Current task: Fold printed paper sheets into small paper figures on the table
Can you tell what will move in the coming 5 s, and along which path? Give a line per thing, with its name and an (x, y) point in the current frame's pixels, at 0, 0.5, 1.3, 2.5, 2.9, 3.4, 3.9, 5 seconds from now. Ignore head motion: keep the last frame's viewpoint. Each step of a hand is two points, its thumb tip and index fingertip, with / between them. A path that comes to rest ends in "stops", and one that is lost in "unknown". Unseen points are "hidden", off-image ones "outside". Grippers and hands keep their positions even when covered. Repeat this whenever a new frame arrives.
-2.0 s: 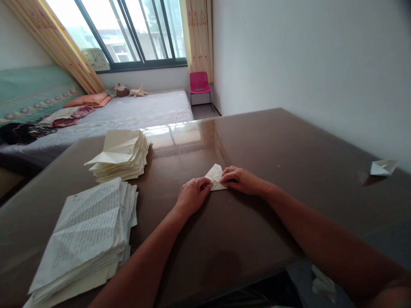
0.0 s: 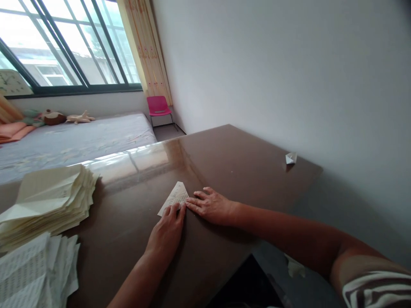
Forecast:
folded printed paper sheet: (175, 198) (174, 200) (178, 197) (182, 203) (185, 206) (177, 203) (174, 204) (171, 205)
left hand: (175, 220)/(185, 204) (181, 219)/(186, 206) (177, 216)/(182, 211) (173, 212)/(176, 215) (183, 215)/(185, 216) (168, 211)/(175, 207) (170, 222)/(176, 215) (173, 219)/(173, 209)
right hand: (196, 211)/(186, 206) (202, 208)/(187, 207) (182, 198)/(183, 194) (185, 204)/(190, 207) (176, 194)/(175, 195) (183, 195)/(183, 194) (186, 207)/(178, 205) (182, 207)/(185, 208)

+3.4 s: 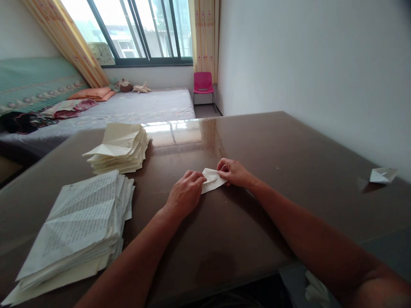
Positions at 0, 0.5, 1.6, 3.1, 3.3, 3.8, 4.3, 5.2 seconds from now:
left hand: (203, 185)/(209, 183) (203, 195)/(209, 190) (206, 194)/(207, 184) (198, 180)/(196, 183) (199, 179)/(195, 183) (198, 180)/(197, 178) (204, 192)/(212, 183) (200, 193)/(203, 186)
right hand: (218, 174)/(218, 173) (220, 186)/(212, 182) (217, 185)/(218, 187) (218, 177)/(220, 178) (218, 177)/(221, 178) (218, 177)/(222, 177) (218, 171)/(219, 172) (226, 192)/(219, 181)

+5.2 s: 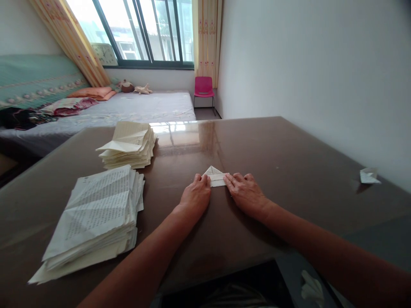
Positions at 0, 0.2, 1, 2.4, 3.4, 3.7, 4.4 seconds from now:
folded printed paper sheet: (215, 176) (215, 177) (223, 179) (222, 180) (222, 179) (212, 177) (209, 183)
left hand: (207, 188)/(209, 182) (206, 189)/(207, 184) (220, 177)/(221, 173) (222, 174)/(226, 173) (217, 174)/(219, 172) (195, 170)/(197, 170) (200, 180)/(200, 182)
right hand: (231, 187)/(224, 178) (233, 187)/(227, 177) (232, 185)/(226, 179) (226, 174)/(227, 177) (226, 176)/(227, 173) (224, 176)/(221, 178) (206, 177)/(205, 175)

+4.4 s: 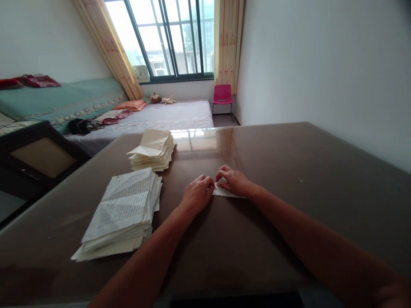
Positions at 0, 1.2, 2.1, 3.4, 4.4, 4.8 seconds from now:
folded printed paper sheet: (222, 190) (221, 191) (220, 191) (226, 176) (226, 187) (227, 187)
left hand: (213, 187)/(212, 188) (214, 187)/(211, 190) (213, 188)/(210, 192) (204, 175)/(205, 171) (217, 196)/(214, 187) (216, 194)/(219, 196)
right hand: (219, 184)/(218, 181) (220, 182)/(219, 181) (217, 185)/(214, 188) (241, 179)/(239, 175) (244, 192)/(243, 193) (244, 193)/(242, 194)

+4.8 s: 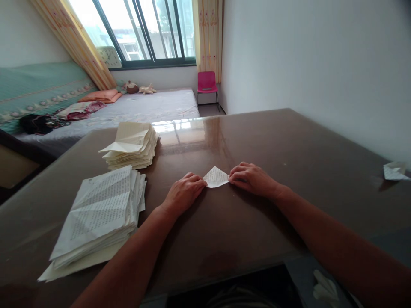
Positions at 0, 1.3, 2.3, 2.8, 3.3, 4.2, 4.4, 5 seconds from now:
folded printed paper sheet: (216, 178) (217, 175) (218, 175) (219, 175) (223, 175) (224, 177) (224, 177) (219, 176)
left hand: (205, 187)/(208, 188) (206, 178)/(208, 173) (214, 189)/(224, 180) (206, 191)/(213, 182) (220, 185)/(221, 186) (220, 177)/(228, 173) (223, 176)/(225, 175) (217, 175)/(214, 168)
right hand: (232, 182)/(231, 184) (231, 177)/(236, 179) (232, 188)/(225, 180) (241, 188)/(234, 179) (240, 183)/(238, 185) (229, 180)/(233, 178) stops

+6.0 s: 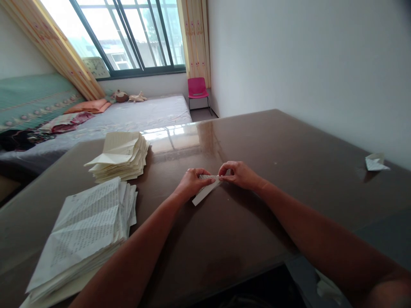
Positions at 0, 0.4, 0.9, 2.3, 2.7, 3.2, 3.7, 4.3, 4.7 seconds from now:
folded printed paper sheet: (207, 187) (206, 186) (206, 193) (216, 174) (226, 185) (227, 184) (228, 183) (231, 187) (230, 189)
left hand: (216, 179)/(211, 179) (214, 178)/(210, 179) (218, 180)/(217, 181) (206, 169)/(204, 171) (215, 175)/(208, 172) (215, 176)/(213, 173) (216, 176)/(214, 175) (216, 180)/(215, 181) (215, 181)/(213, 183)

